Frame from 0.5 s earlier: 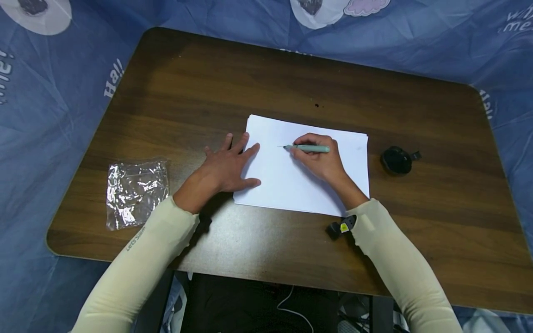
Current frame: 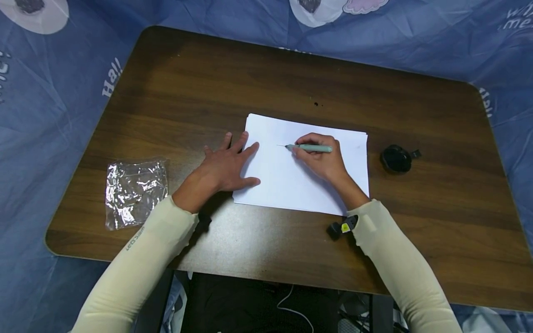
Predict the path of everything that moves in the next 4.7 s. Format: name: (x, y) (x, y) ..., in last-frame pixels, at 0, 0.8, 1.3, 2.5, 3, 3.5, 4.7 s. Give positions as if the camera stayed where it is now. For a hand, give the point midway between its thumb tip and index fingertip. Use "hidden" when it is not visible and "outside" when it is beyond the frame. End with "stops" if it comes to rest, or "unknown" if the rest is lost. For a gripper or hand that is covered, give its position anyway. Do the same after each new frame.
mint green pen: (309, 148) (313, 149) (315, 148) (323, 150) (324, 150) (326, 150) (337, 152)
right hand: (291, 149) (295, 149) (296, 149) (303, 150) (304, 150) (307, 150) (316, 151)

